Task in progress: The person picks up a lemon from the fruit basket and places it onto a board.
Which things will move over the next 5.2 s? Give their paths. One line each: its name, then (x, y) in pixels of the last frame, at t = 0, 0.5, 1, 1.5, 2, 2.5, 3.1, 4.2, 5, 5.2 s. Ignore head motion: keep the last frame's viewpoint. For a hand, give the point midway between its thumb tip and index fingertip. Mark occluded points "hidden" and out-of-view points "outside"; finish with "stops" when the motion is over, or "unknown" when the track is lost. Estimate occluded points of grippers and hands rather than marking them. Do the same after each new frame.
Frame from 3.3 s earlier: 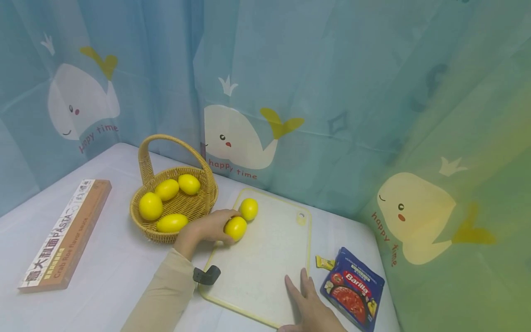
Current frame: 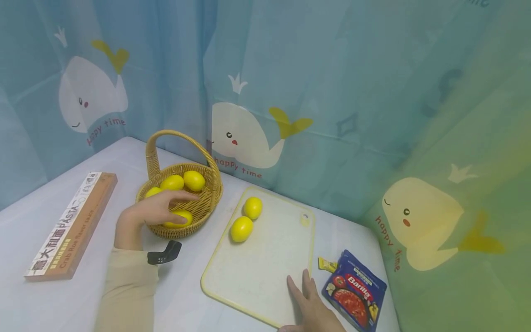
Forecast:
yellow lemon: (179, 219) (180, 219) (182, 217) (185, 215) (187, 214) (189, 213) (192, 212) (192, 207) stops

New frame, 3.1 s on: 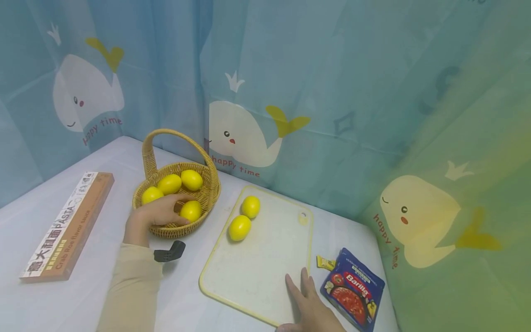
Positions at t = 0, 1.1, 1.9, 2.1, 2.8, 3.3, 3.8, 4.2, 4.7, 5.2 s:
yellow lemon: (190, 211) (190, 206) (188, 203) (188, 203) (191, 203) (196, 207) (212, 215) (228, 223) (243, 223) (254, 227)
left hand: (203, 211) (203, 205) (201, 201) (200, 201) (203, 202) (208, 206) (225, 214) (240, 222) (255, 224) (265, 227)

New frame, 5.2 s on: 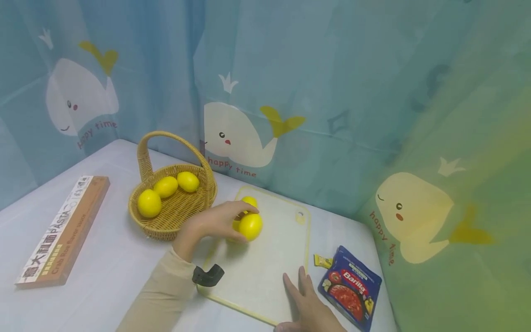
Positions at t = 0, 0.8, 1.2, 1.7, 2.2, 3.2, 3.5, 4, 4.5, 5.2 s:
yellow lemon: (250, 227) (258, 225) (259, 228) (259, 230) stops
left hand: (262, 227) (271, 226) (272, 229) stops

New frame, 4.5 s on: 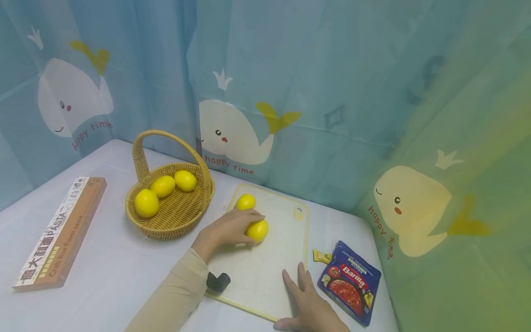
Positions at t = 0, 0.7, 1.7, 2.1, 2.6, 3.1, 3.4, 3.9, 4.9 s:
left hand: (270, 231) (271, 230) (272, 227) (271, 222) (255, 212) (180, 183) (173, 182) (172, 184) (175, 196)

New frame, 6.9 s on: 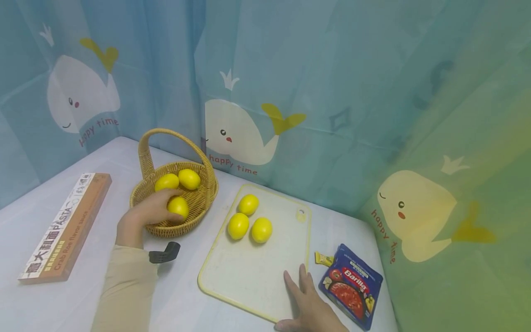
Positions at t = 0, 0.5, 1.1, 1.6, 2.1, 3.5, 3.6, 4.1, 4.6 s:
yellow lemon: (178, 209) (179, 210) (181, 210) (183, 211) (183, 209) (185, 206) (185, 206) (185, 203) (184, 199)

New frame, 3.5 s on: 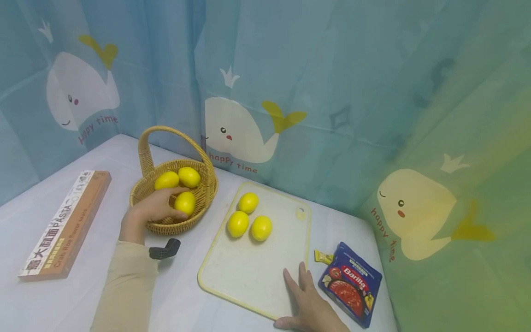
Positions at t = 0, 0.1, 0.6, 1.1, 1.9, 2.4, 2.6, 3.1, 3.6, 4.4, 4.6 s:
yellow lemon: (185, 204) (185, 204) (185, 201) (184, 198) (186, 193) (192, 193) (194, 195) (207, 201) (226, 209) (245, 216) (243, 216)
left hand: (199, 203) (199, 202) (198, 200) (197, 196) (199, 192) (204, 194) (207, 196) (220, 202) (238, 210) (257, 217) (255, 217)

